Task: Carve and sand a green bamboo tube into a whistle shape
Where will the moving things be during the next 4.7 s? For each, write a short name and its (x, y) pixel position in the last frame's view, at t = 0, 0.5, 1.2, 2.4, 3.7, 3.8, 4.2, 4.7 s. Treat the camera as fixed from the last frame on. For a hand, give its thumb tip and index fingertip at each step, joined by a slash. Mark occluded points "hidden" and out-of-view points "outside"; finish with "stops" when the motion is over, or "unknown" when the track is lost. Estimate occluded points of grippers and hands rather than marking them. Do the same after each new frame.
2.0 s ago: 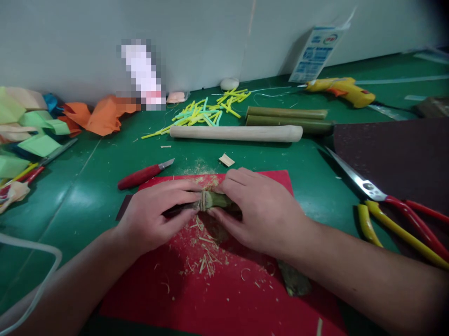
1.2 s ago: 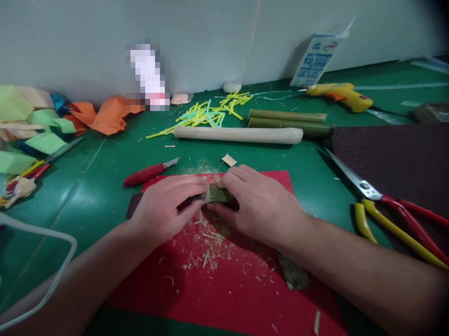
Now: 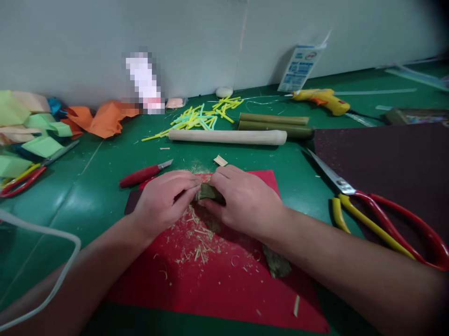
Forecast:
green bamboo tube: (212, 192) (212, 193) (215, 193) (216, 195) (213, 201) (220, 202) (221, 202) (226, 201)
dark brown sandpaper strip: (133, 202) (129, 206) (131, 207) (132, 202) (124, 200) (129, 198) (131, 196) (142, 194)
left hand: (195, 191)/(201, 190) (196, 194)/(204, 190) (200, 195)/(204, 194) (197, 191)/(200, 194) (193, 186)/(198, 186) (196, 186)/(199, 185) (200, 193)/(206, 189) (207, 203)/(212, 194)
right hand: (204, 199)/(211, 192) (203, 200)/(211, 193) (203, 200)/(211, 194) (203, 200)/(213, 196) (214, 209)/(214, 198) (218, 209)/(218, 199) (223, 209)/(218, 199) (222, 206)/(220, 197)

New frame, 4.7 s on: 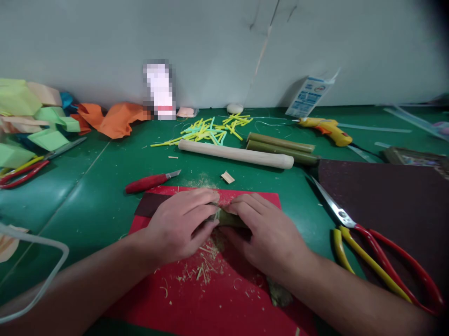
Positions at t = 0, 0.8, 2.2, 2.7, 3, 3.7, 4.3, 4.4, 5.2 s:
green bamboo tube: (232, 219) (231, 217) (229, 215) (231, 218) (231, 218) (231, 221) (230, 221) (230, 221) (224, 224)
dark brown sandpaper strip: (151, 204) (147, 208) (148, 203) (144, 216) (142, 220) (142, 217) (138, 223) (141, 222) (132, 219)
left hand: (214, 220)/(219, 212) (216, 222)/(218, 213) (209, 217)/(216, 211) (211, 219)/(217, 215) (215, 219)/(217, 216) (215, 220)/(216, 220) (215, 225)/(218, 224) (217, 222)/(217, 223) (203, 215)/(208, 209)
right hand: (227, 223)/(226, 215) (227, 222)/(225, 216) (223, 220)/(226, 215) (223, 221)/(227, 219) (223, 221)/(227, 218) (223, 227)/(226, 221) (221, 227)/(228, 223) (221, 227)/(228, 223) (220, 232)/(224, 220)

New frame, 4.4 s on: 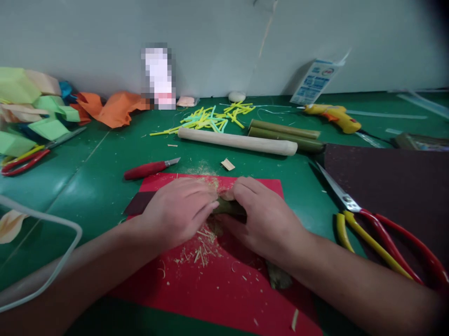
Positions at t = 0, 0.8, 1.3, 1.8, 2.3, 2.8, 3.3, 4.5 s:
dark brown sandpaper strip: (139, 203) (129, 200) (135, 195) (138, 195) (148, 193) (144, 191) (144, 197) (142, 206)
left hand: (216, 205)/(216, 208) (201, 198)/(207, 193) (206, 203)/(211, 199) (208, 208)/(213, 203) (199, 212)/(214, 206) (203, 204)/(210, 203) (205, 211)/(214, 209) (212, 207)/(217, 203)
right hand: (221, 213)/(227, 209) (220, 217)/(224, 206) (225, 214)/(221, 201) (224, 215)/(221, 203) (225, 217)/(226, 211) (223, 215)/(228, 211) (223, 215)/(226, 210) (220, 212)/(224, 210)

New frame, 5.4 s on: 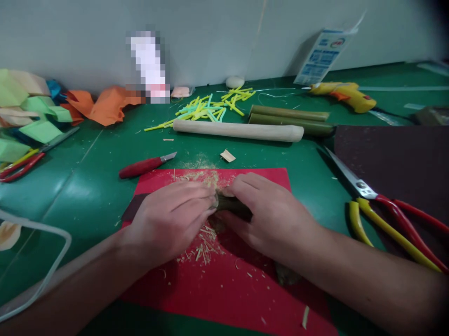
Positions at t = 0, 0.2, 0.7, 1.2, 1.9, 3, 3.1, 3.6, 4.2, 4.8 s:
green bamboo tube: (232, 205) (235, 205) (231, 203) (233, 205) (231, 205) (231, 197) (231, 198) (234, 198) (233, 198) (229, 196)
dark brown sandpaper strip: (133, 207) (138, 201) (136, 197) (135, 203) (137, 197) (144, 188) (144, 188) (144, 193) (138, 196) (139, 188)
right hand: (221, 208)/(225, 202) (222, 208)/(227, 202) (222, 210)/(225, 202) (222, 211)/(225, 203) (223, 212)/(225, 205) (224, 201)/(222, 195) (225, 202)/(222, 195) (229, 202)/(227, 194) (228, 201)/(226, 194) (224, 202)/(225, 196)

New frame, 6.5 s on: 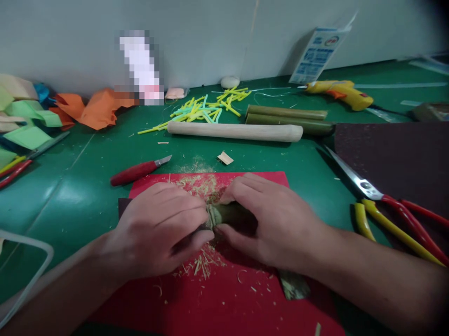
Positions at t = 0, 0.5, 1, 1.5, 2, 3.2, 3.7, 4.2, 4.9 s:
green bamboo tube: (229, 215) (229, 217) (231, 218) (230, 219) (230, 218) (237, 209) (233, 210) (229, 213) (230, 217)
dark brown sandpaper strip: (124, 207) (129, 202) (136, 198) (135, 198) (191, 227) (204, 214) (182, 226) (179, 226) (178, 222)
left hand: (207, 229)/(205, 223) (206, 230)/(209, 220) (210, 233)/(211, 223) (210, 232)/(211, 222) (207, 236)/(205, 216) (204, 214)/(222, 199) (208, 215)/(212, 199) (208, 219)/(211, 202) (209, 226)/(216, 211)
right hand: (220, 222)/(226, 209) (223, 223)/(232, 213) (223, 223)/(232, 218) (223, 225)/(229, 217) (224, 225)/(228, 213) (225, 219)/(219, 204) (231, 215)/(217, 202) (230, 223)/(215, 205) (231, 224)/(219, 214)

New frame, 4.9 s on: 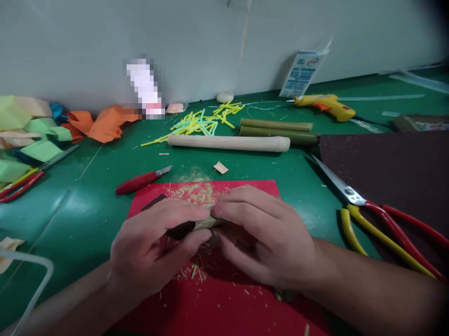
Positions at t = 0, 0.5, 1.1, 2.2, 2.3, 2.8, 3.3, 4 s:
green bamboo tube: (221, 222) (229, 210) (219, 214) (224, 212) stops
dark brown sandpaper strip: (175, 227) (163, 200) (138, 195) (129, 219) (128, 219) (128, 218) (130, 209) (130, 209)
left hand: (203, 230)/(209, 216) (200, 238)/(208, 237) (184, 212)/(196, 210) (200, 220)/(205, 207) (200, 219)/(206, 208) (199, 221)/(201, 213) (201, 221)/(201, 216) (203, 221)/(203, 216)
right hand: (222, 229)/(211, 219) (223, 230)/(211, 229) (215, 222)/(216, 209) (217, 216)/(218, 208) (218, 215)/(220, 209) (218, 216)/(222, 210) (218, 218)/(220, 213) (217, 220)/(220, 213)

